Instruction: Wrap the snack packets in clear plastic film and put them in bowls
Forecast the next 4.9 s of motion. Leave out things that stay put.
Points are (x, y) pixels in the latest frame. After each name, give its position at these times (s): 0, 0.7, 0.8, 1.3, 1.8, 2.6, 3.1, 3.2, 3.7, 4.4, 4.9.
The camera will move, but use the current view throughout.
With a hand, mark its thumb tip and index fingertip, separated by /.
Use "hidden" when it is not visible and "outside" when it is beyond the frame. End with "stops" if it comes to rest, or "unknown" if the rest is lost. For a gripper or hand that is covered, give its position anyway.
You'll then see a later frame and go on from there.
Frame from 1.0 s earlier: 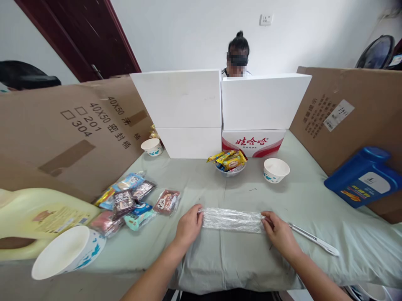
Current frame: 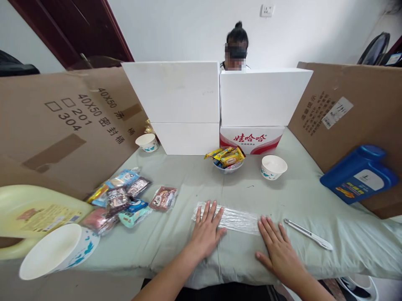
clear plastic film: (234, 220) (234, 232) (233, 227) (230, 225) (234, 226) (237, 234) (232, 222) (231, 221) (236, 221) (267, 173) hidden
left hand: (223, 226)/(222, 208) (229, 246)/(237, 236) (224, 245)/(228, 225) (221, 219)/(228, 217) (230, 219)/(234, 208) (233, 227)/(233, 224) (227, 225)/(234, 204) (225, 225)/(233, 203) (232, 227)/(232, 224) (222, 216)/(226, 218) (221, 217)/(226, 218)
right hand: (256, 252)/(258, 223) (252, 261)/(245, 267) (239, 225)/(234, 228) (228, 205)/(227, 204) (243, 232)/(241, 220) (242, 258)/(236, 255) (236, 214)/(235, 217) (236, 211)/(235, 214) (243, 209)/(241, 209) (269, 183)/(262, 181) (263, 173)/(266, 167)

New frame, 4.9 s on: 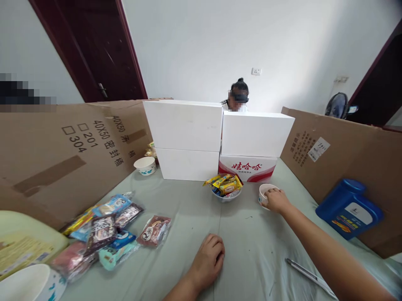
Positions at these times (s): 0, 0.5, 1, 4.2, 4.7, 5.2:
bowl of yellow snack packets: (226, 188) (226, 188) (272, 216) hidden hidden hidden
heap of film-wrapped yellow snack bundles: (151, 150) (151, 150) (151, 150) (151, 150) (145, 157) (140, 164)
left hand: (219, 255)/(225, 257) (219, 255)/(224, 256) (222, 252)/(225, 257) (154, 164)/(151, 162) unknown
right hand: (261, 202)/(264, 197) (234, 201)/(235, 196) (281, 234)/(282, 231) unknown

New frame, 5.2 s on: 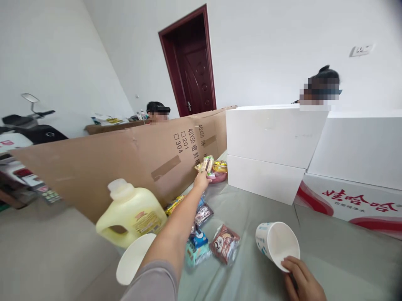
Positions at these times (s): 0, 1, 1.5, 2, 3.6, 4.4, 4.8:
translucent pink plastic bowl: (217, 176) (281, 265) (285, 268) (252, 209) (245, 192) (277, 206) (300, 223)
heap of film-wrapped yellow snack bundles: (212, 166) (277, 235) (277, 236) (239, 200) (224, 202) (230, 205) (228, 200)
left hand: (210, 180)/(208, 178) (263, 272)/(261, 267) (290, 284)/(304, 233) (240, 230)/(247, 191) (253, 211)/(260, 198) (273, 221)/(278, 214) (260, 215)/(265, 208)

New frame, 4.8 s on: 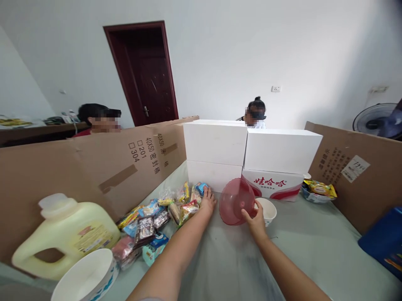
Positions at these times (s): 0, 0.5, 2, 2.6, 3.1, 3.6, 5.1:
clear plastic film: hidden hidden hidden (259, 276) (262, 271) (290, 290) (277, 284)
translucent pink plastic bowl: (237, 202) hidden (252, 211) stops
bunch of blue snack packets: (202, 189) (202, 189) hidden (260, 279) (263, 283) (274, 289) (271, 296)
left hand: (216, 207)/(220, 201) (225, 224)/(226, 217) unknown

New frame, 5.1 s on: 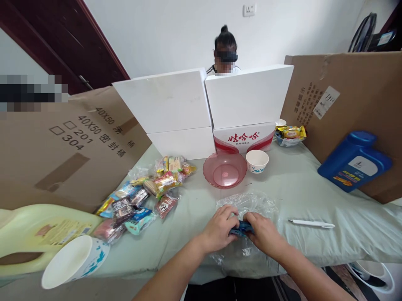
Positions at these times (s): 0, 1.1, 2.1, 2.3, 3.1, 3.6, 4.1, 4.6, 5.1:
clear plastic film: (246, 219) (244, 225) (231, 221) (225, 221) (235, 228) (232, 226) (230, 227) (235, 230) (238, 232)
bunch of blue snack packets: (241, 227) (222, 175) stops
left hand: (235, 234)/(238, 225) (237, 239)/(243, 223) (201, 236)/(205, 237) (193, 231)/(196, 233) (199, 244)/(203, 246) (199, 221)/(198, 226) (199, 215)/(201, 209) (205, 212)/(210, 212) (207, 208)/(212, 207)
right hand: (251, 231)/(244, 224) (249, 254)/(246, 239) (254, 223)/(253, 215) (254, 226)/(251, 218) (260, 233)/(253, 233) (262, 218)/(258, 213) (257, 217)/(253, 213) (266, 221)/(260, 215) (270, 225)/(266, 219)

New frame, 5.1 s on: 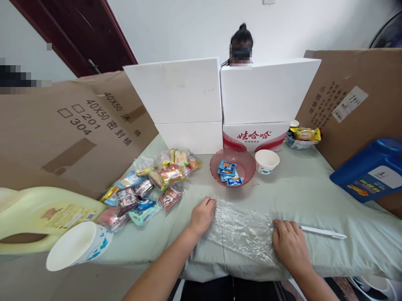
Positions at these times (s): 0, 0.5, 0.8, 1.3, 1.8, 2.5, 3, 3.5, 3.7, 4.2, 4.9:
clear plastic film: (242, 232) (240, 227) (242, 231) (244, 229) (245, 228) (243, 225) (251, 240) (247, 244) stops
left hand: (212, 205)/(216, 204) (239, 236)/(242, 213) (216, 239)/(218, 213) (202, 244)/(205, 246) (211, 213)/(212, 214) (233, 227)/(234, 216) (243, 234)/(240, 214) (254, 278)/(257, 262) (250, 284)/(252, 262) (233, 244)/(238, 243) (240, 239)/(247, 223)
right hand: (277, 229)/(273, 223) (243, 239)/(243, 216) (266, 258)/(269, 226) (283, 256)/(275, 252) (278, 229)/(276, 227) (247, 240)/(246, 218) (285, 274)/(271, 260) (270, 269)/(259, 274) (246, 227)/(238, 227) (241, 222)/(233, 218) (263, 254)/(252, 235)

